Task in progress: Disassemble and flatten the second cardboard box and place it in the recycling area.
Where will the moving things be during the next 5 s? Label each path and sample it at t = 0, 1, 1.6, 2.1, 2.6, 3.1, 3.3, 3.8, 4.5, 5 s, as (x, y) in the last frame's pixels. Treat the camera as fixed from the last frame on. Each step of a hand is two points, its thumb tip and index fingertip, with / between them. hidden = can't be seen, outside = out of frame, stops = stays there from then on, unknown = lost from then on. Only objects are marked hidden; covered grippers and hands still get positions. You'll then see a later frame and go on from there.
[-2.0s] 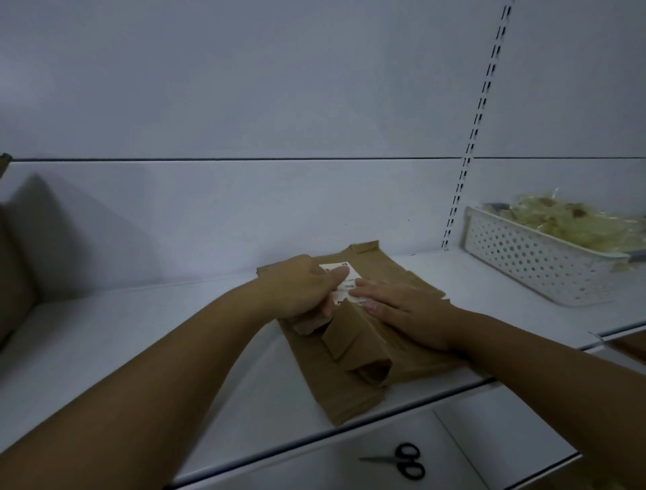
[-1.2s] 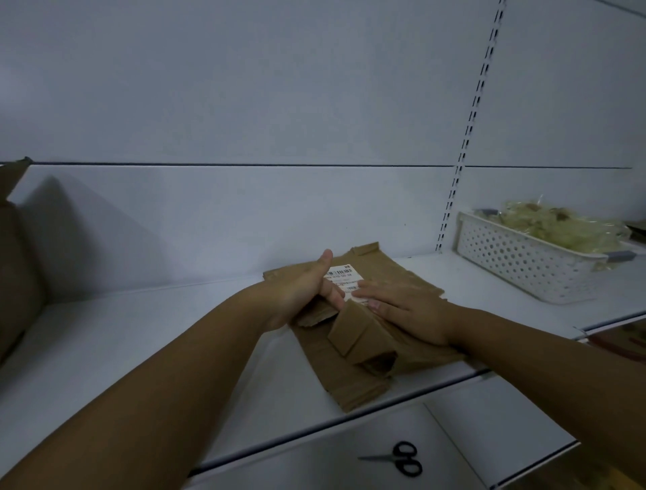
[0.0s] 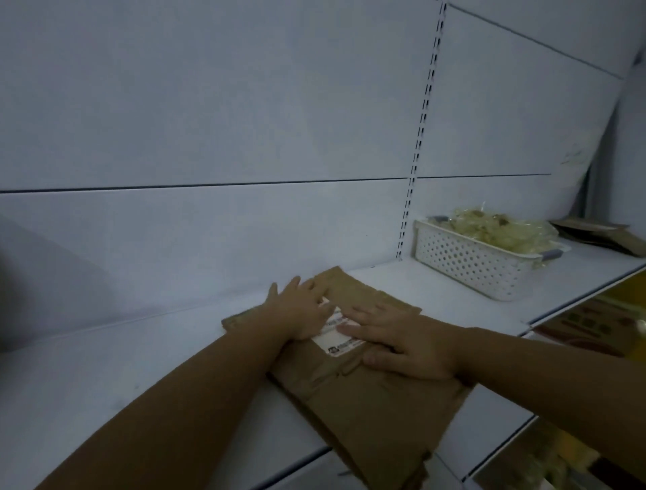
small cardboard box with shipping label and red-blue sticker: (353, 364) (527, 374) outside outside outside outside (623, 243) (589, 241) (565, 262) (563, 261)
left hand: (334, 297)/(325, 277) (468, 310)/(440, 299) outside outside outside/(627, 213) (608, 227)/(601, 215) (596, 216)/(593, 201) (573, 211)/(564, 198) (570, 242)/(547, 235) (565, 240)/(546, 235)
right hand: (360, 355)/(335, 323) (614, 362)/(602, 354) outside outside outside outside outside (605, 209)/(595, 215) (563, 240)/(543, 233) (562, 238)/(544, 232)

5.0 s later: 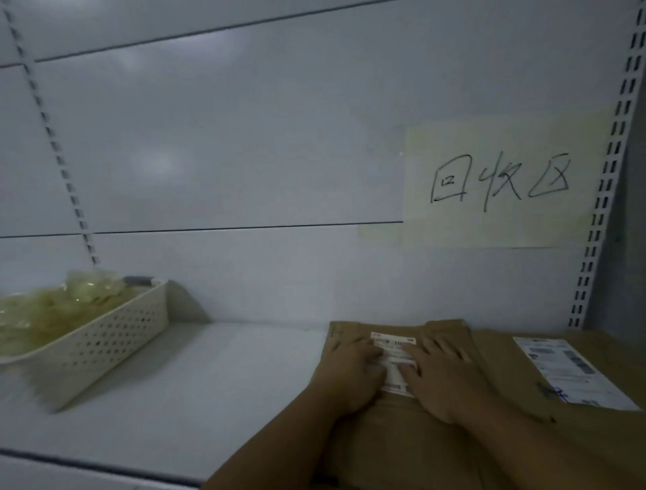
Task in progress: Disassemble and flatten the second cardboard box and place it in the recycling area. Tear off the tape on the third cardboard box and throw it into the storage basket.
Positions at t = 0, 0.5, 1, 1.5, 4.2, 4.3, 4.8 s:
small cardboard box with shipping label and red-blue sticker: (402, 409) (361, 362) hidden hidden hidden hidden hidden
left hand: (384, 363)/(382, 343) (215, 436)/(208, 428) outside outside outside outside outside
right hand: (398, 360)/(400, 336) (279, 337)/(279, 347) outside outside outside outside outside

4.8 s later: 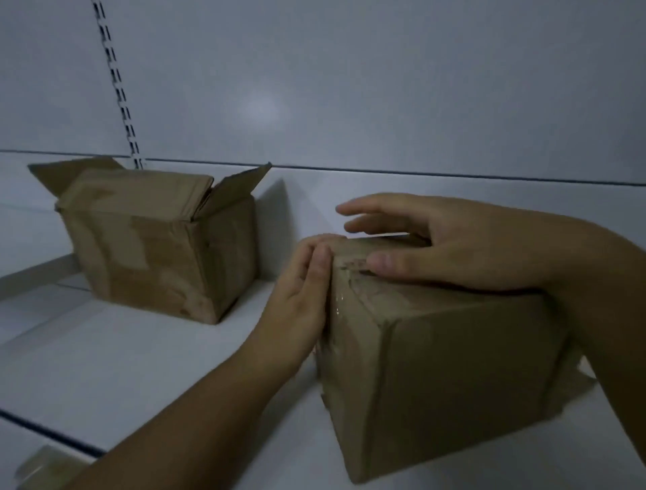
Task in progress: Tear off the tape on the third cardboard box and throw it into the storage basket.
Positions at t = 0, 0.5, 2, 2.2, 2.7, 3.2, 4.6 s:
cardboard box with yellow-marked shipping label and small barcode sticker: (439, 354) (448, 353) (466, 344) (432, 353) (387, 341) (387, 338) (383, 331)
left hand: (336, 237)/(359, 248) (399, 392)/(385, 254) (369, 305)/(417, 261) (324, 272)/(355, 250) (309, 407)/(311, 313) (316, 358)/(311, 273) (322, 358)/(292, 303)
right hand: (352, 269)/(318, 230) (410, 279)/(362, 246) (489, 140)/(451, 182) (457, 239)/(401, 228) (370, 210)/(381, 241) (386, 217)/(360, 246) (437, 240)/(391, 257)

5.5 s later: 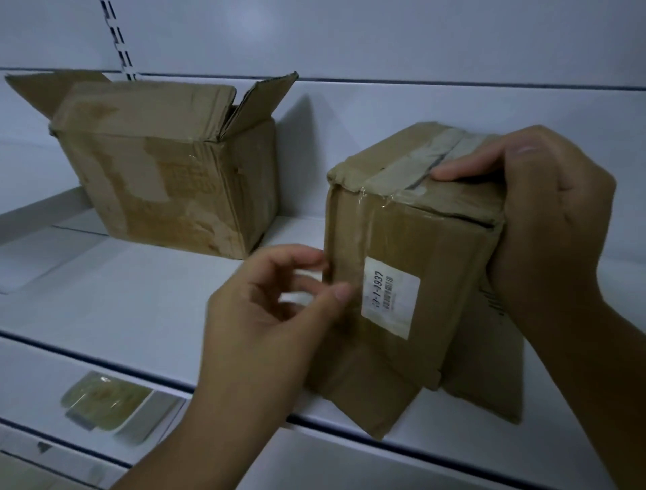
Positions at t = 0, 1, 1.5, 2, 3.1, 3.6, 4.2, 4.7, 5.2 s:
cardboard box with yellow-marked shipping label and small barcode sticker: (414, 258) (402, 254) (407, 246) (387, 251) (433, 236) (471, 263) (497, 281) (548, 280) outside
strip of clear packing tape: (412, 172) (393, 182) (373, 196) (413, 124) (485, 113) outside outside hidden hidden
left hand: (361, 297)/(340, 258) (339, 281)/(332, 306) (314, 254)/(303, 277) (411, 37)/(403, 89) (440, 284)/(419, 97) unknown
right hand: (516, 146)/(452, 159) (489, 147)/(447, 179) (491, 151)/(457, 185) (414, 161)/(432, 71) (507, 41)/(508, 56) outside outside unknown

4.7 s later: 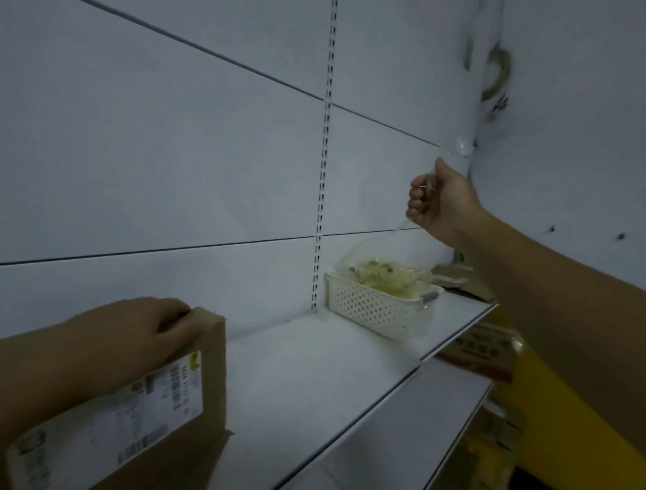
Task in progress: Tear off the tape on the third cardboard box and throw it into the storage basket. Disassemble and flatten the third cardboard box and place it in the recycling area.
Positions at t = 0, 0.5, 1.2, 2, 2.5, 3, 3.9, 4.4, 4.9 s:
cardboard box with yellow-marked shipping label and small barcode sticker: (126, 409) (241, 353) (345, 323) (310, 340) (309, 347) (265, 357) (227, 386) (193, 395) (194, 456)
strip of clear packing tape: (416, 212) (402, 220) (377, 283) (388, 278) (381, 274) stops
left hand: (206, 318)/(195, 335) (273, 332)/(262, 307) (398, 286)/(376, 287) (366, 288)/(366, 291) (351, 274)/(351, 264) (282, 296)/(276, 283) (103, 417)/(134, 392) (161, 429)/(143, 409) outside
right hand: (435, 160)/(415, 186) (410, 208)/(416, 216) (395, 280)/(401, 292) (411, 284)/(403, 287) (414, 273)/(407, 257) (381, 258)/(374, 236) (138, 320)/(123, 308) (159, 338)/(143, 348) (118, 473)/(96, 433)

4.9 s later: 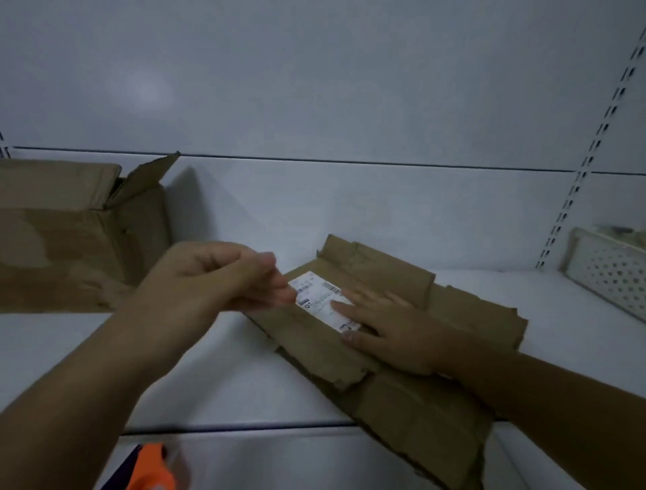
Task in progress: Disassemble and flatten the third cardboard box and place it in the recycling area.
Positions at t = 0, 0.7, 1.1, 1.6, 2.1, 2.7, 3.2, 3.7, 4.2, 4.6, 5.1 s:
cardboard box with yellow-marked shipping label and small barcode sticker: (394, 349) (464, 367) outside outside outside outside outside outside outside outside hidden
right hand: (341, 330)/(329, 297) (543, 350)/outside outside unknown

